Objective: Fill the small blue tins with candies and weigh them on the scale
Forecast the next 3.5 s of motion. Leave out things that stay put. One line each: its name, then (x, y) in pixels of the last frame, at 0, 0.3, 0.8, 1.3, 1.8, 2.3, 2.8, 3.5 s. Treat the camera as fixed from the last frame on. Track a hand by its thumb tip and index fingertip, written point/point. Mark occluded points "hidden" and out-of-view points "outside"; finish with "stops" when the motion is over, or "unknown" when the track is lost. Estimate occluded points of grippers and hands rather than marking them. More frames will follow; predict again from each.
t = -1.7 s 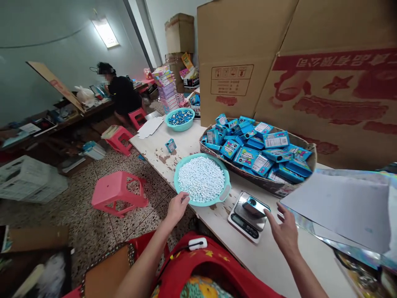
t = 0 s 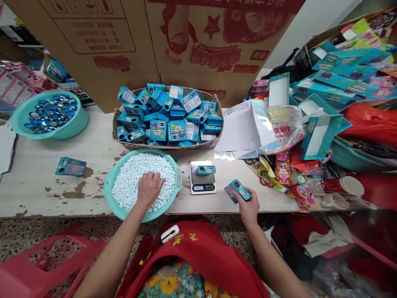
small blue tin: (205, 171) (205, 171) (184, 174) (160, 180) (193, 173) (209, 170) (209, 170) (213, 170)
left hand: (164, 179)/(161, 177) (146, 168)/(147, 174) (129, 166)/(132, 169) (121, 159)/(133, 169) (147, 165)/(142, 163) (155, 169)/(153, 167) (191, 163)/(188, 156) (218, 172)/(215, 156)
right hand: (234, 192)/(242, 189) (232, 188)/(245, 181) (176, 180)/(180, 169) (149, 186)/(151, 176) (190, 176)/(194, 168) (231, 174)/(238, 165) (269, 191)/(272, 187) (267, 201)/(266, 198)

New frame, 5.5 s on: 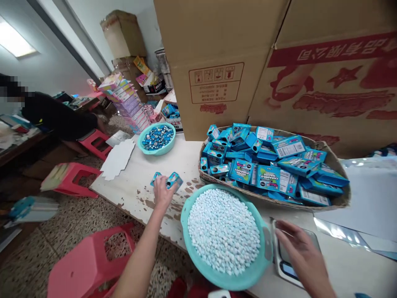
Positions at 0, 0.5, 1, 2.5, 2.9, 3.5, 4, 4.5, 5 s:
small blue tin: (174, 180) (164, 177) (153, 174) stops
small blue tin: hidden outside outside (242, 233) (230, 226) (234, 228) (232, 229) (235, 224) (240, 231)
right hand: (277, 230)/(278, 220) (387, 297)/outside outside (252, 251)/(254, 234) (241, 244)/(245, 226) (245, 245)/(250, 229) (241, 244)/(246, 230) (243, 239)/(247, 225) (244, 240)/(248, 227)

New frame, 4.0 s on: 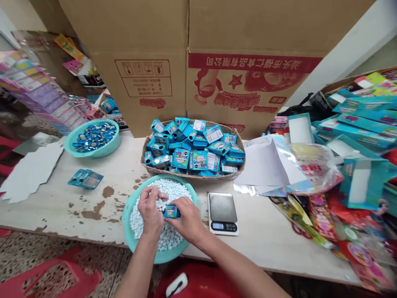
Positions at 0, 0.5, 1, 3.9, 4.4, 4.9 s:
small blue tin: (171, 212) (171, 207) (172, 211) hidden hidden (165, 206)

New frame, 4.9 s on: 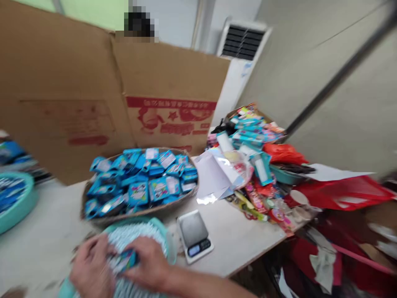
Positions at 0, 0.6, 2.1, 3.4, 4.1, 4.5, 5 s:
small blue tin: (127, 261) (135, 260) (196, 219) stops
small blue tin: hidden hidden hidden (145, 248) (141, 242) (135, 251) (134, 254)
left hand: (108, 231)/(104, 237) (116, 235)/(115, 240) (146, 244)/(144, 244) (119, 228)/(122, 235) (114, 224)/(118, 232) (107, 228)/(113, 236) (106, 234)/(114, 237)
right hand: (115, 277)/(123, 251) (122, 273)/(125, 255) (196, 216)/(199, 205) (137, 261)/(143, 242) (131, 259)/(138, 238) (125, 268)/(132, 243) (121, 273)/(128, 249)

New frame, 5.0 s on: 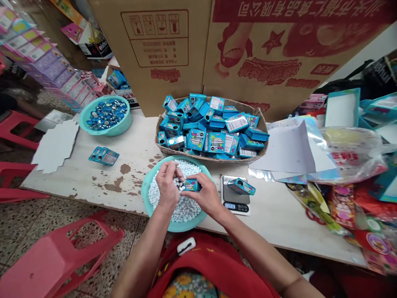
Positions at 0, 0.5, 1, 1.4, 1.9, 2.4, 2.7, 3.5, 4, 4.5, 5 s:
small blue tin: (241, 187) (241, 187) (241, 187) (241, 187) (241, 187) (241, 187) (241, 187) (241, 187) (241, 187) (241, 187) (205, 190)
small blue tin: (190, 185) (188, 186) (204, 192) (206, 188) (189, 192) (189, 193) (188, 196) (190, 194) (285, 213) (282, 216) (282, 216)
left hand: (175, 163)/(179, 167) (185, 168)/(187, 172) (187, 171)/(183, 169) (188, 178)/(186, 182) (174, 170)/(175, 176) (175, 170)/(176, 177) (177, 172)/(178, 176) (192, 173)/(191, 178) (202, 177)/(198, 175) (184, 167)/(185, 172) (194, 165)/(195, 173)
right hand: (180, 192)/(186, 180) (180, 192)/(186, 181) (201, 199)/(207, 185) (201, 193)/(207, 183) (182, 197)/(187, 185) (181, 200)/(187, 188) (180, 202)/(186, 190) (185, 197)/(191, 187) (284, 215)/(296, 211) (264, 201)/(281, 196) (208, 195)/(210, 184)

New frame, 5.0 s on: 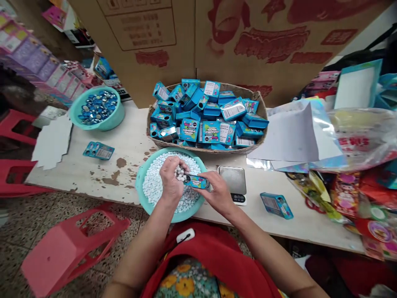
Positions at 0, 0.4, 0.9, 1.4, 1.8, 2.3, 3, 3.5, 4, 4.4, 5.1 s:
small blue tin: (196, 182) (190, 179) (192, 176) (204, 182) (239, 180) stops
small blue tin: (210, 132) (210, 132) (210, 132) (210, 132) (210, 132) (213, 154) (192, 207) (202, 185) (177, 187) (180, 181) (178, 178)
left hand: (177, 158)/(179, 166) (175, 155)/(178, 164) (190, 159)/(187, 165) (180, 161)/(179, 165) (210, 135)/(206, 123) (211, 151)/(201, 139) (173, 180)/(171, 176) (176, 167)/(174, 170) (157, 165)/(159, 169) (159, 159)/(162, 168) (159, 155)/(162, 159)
right hand: (195, 188)/(197, 176) (189, 184)/(192, 173) (194, 179)/(197, 171) (209, 188)/(212, 177) (243, 183)/(248, 177) (242, 190)/(260, 177) (190, 215)/(195, 198) (195, 191)/(202, 182) (170, 193)/(173, 182) (172, 187)/(174, 177) (171, 184)/(172, 174)

